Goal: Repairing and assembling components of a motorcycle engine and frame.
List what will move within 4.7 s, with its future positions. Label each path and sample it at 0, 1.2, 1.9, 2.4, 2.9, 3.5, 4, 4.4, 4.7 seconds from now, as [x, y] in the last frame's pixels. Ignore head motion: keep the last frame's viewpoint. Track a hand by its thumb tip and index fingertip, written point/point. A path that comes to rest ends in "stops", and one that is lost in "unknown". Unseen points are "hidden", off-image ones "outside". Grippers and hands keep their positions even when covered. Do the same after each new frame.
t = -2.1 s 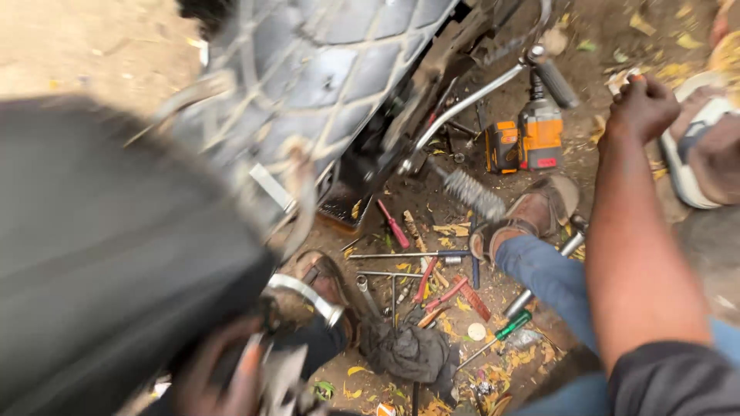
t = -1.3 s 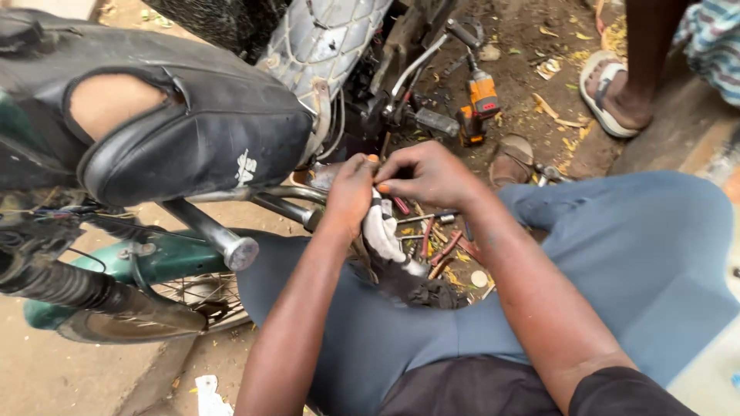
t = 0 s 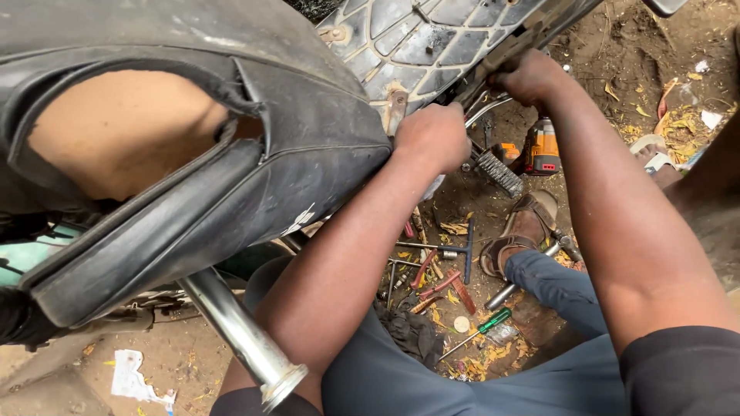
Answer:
dark engine side cover: [486, 75] [471, 75] [469, 81] [471, 90] [460, 104] [444, 108] [447, 106] [451, 101] [459, 88]
left hand: [455, 140]/[449, 126] [440, 125]/[439, 112] [435, 130]/[435, 116] [446, 143]/[437, 122] [438, 141]/[433, 135] [425, 136]/[421, 136] [422, 133]/[422, 135] [421, 130]/[421, 132] [423, 137]/[421, 127]
right hand: [489, 83]/[490, 74] [483, 83]/[498, 75] [479, 80]/[490, 74] [486, 94]/[497, 88] [477, 107]/[485, 104] [467, 114]/[475, 109] [470, 110]/[478, 105] [477, 109]/[483, 104] [501, 114]/[501, 115]

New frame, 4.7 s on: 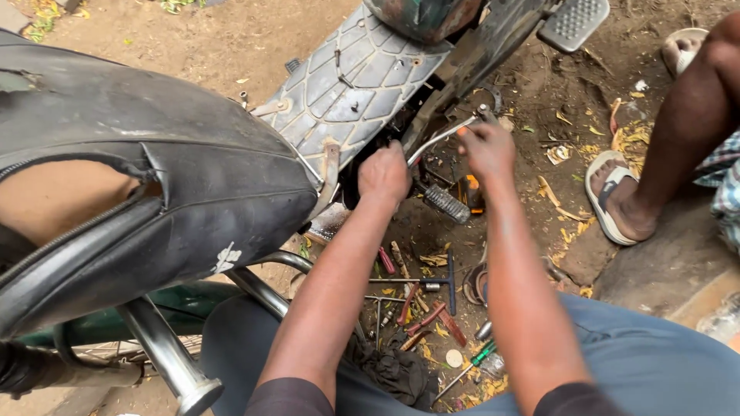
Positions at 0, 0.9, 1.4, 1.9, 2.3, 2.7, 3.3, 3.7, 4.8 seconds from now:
dark engine side cover: [425, 116] [410, 101] [401, 312] [387, 299] [371, 263] stops
white rag: hidden [457, 178] [379, 368] [398, 315] hidden hidden hidden hidden hidden
left hand: [397, 164]/[393, 155] [439, 143]/[429, 126] [393, 319]/[391, 304] [392, 309]/[393, 274] [380, 316]/[383, 295] [388, 319]/[394, 296] [387, 318]/[393, 297] [386, 320]/[392, 300] [388, 322]/[394, 304]
right hand: [461, 132]/[463, 132] [414, 291]/[421, 293] [420, 287]/[426, 287] [441, 227]/[436, 231] [413, 192]/[417, 179] [407, 186]/[409, 182] [407, 187]/[405, 193] stops

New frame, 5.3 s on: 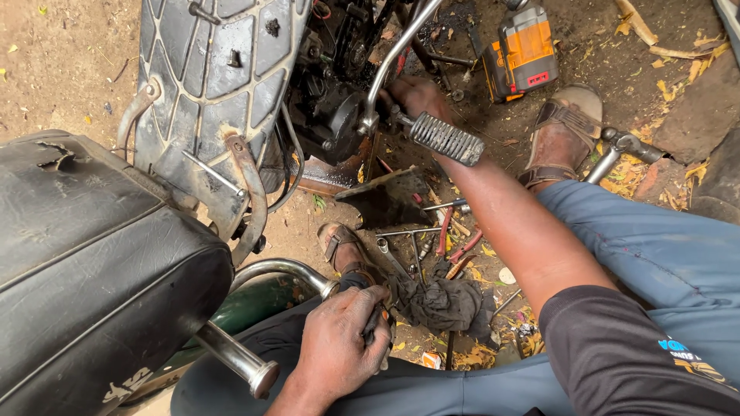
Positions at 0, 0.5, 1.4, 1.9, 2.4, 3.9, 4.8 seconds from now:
white rag: hidden hidden hidden hidden hidden [435, 221] [461, 153]
silver T-handle socket wrench: [416, 254] [416, 254] [416, 254] hidden hidden [489, 142] [497, 134]
left hand: [379, 322]/[383, 294] [380, 316]/[382, 290] [367, 309]/[364, 282] [323, 293]/[301, 257] [336, 320]/[324, 289] [429, 171]/[423, 169] [432, 117]/[433, 106]
right hand: [380, 93]/[388, 95] [376, 91]/[379, 92] [397, 153]/[403, 155] [368, 259]/[359, 249] [395, 223]/[394, 211] [528, 193]/[532, 184] [528, 186]/[518, 156]

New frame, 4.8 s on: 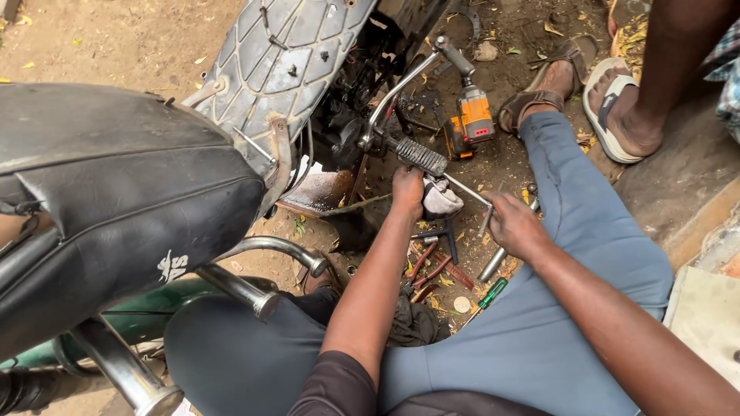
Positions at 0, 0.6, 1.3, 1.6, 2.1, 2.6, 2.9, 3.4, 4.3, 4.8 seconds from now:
white rag: [439, 196] [445, 196] [445, 203] [444, 203] [446, 202] [443, 204] [442, 201] [443, 205] [443, 212] [445, 214]
left hand: [421, 166]/[422, 160] [424, 161]/[429, 157] [434, 164]/[439, 165] [431, 164]/[438, 163] [429, 170]/[435, 168] [424, 167]/[427, 164] [419, 172]/[422, 163] [422, 170]/[427, 166] stops
right hand: [490, 216]/[483, 193] [492, 229]/[474, 204] [514, 191]/[491, 188] [493, 228]/[481, 197] [488, 234]/[482, 200] [495, 230]/[490, 197] [486, 233]/[475, 206] [488, 208]/[478, 225] [478, 218]/[492, 207] [478, 224]/[499, 199]

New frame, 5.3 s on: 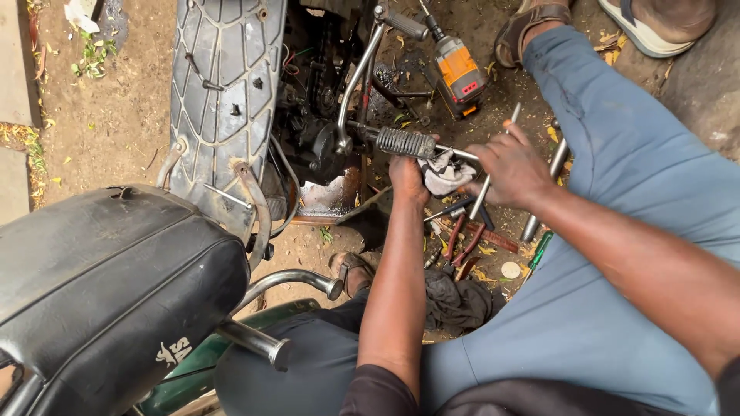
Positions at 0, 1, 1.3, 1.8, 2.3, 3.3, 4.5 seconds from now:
white rag: [447, 174] [442, 180] [446, 177] [446, 179] [412, 182] [452, 151] [456, 160]
silver T-handle socket wrench: [460, 153] [457, 152] [460, 147] [467, 149] [429, 152] [468, 126] [469, 126]
left hand: [413, 135]/[415, 131] [422, 138]/[431, 136] [421, 135]/[429, 134] [418, 135]/[424, 133] [387, 167]/[387, 165] [425, 133]/[428, 132] [431, 128]/[435, 120]
right hand: [470, 185]/[472, 143] [462, 175]/[464, 147] [483, 131]/[480, 144] [505, 145]/[504, 129] [453, 165]/[458, 158] [491, 113]/[484, 114] [477, 156]/[479, 120]

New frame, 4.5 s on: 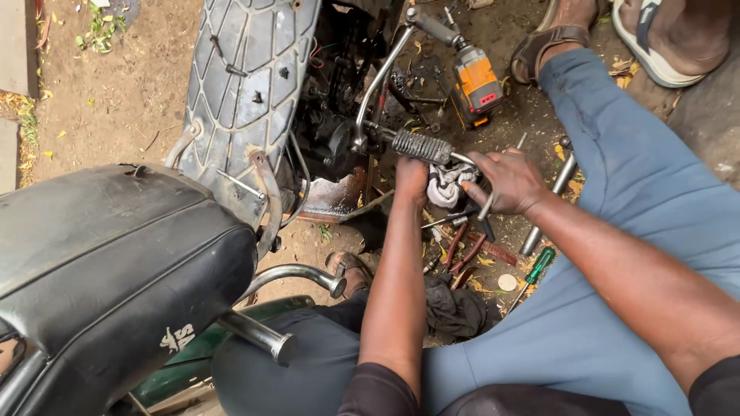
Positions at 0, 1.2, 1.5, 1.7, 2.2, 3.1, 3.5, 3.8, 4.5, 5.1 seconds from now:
dark engine side cover: [370, 222] [370, 222] [370, 222] [370, 222] [370, 222] [376, 129] [348, 127] [332, 111] [269, 89] [300, 72]
white rag: [449, 186] [504, 223] [509, 220] [465, 243] [373, 260] [332, 343] [321, 357] hidden hidden hidden
silver T-handle socket wrench: [462, 158] [473, 164] [464, 167] [453, 175] [446, 271] stops
left hand: [427, 153]/[431, 146] [473, 167]/[463, 163] [477, 164]/[468, 166] [438, 197]/[435, 201] [352, 236]/[326, 227] [316, 271]/[306, 239] [313, 294]/[306, 266] [320, 290]/[315, 269] [331, 277]/[323, 254] [317, 133]/[293, 133]
right hand: [468, 186]/[473, 151] [477, 189]/[476, 165] [483, 184]/[477, 164] [492, 174]/[480, 157] [446, 211]/[460, 207] [449, 51]/[447, 51] [427, 41]/[419, 36] [401, 41]/[401, 37] [349, 18]/[347, 27] [357, 20]/[364, 20]

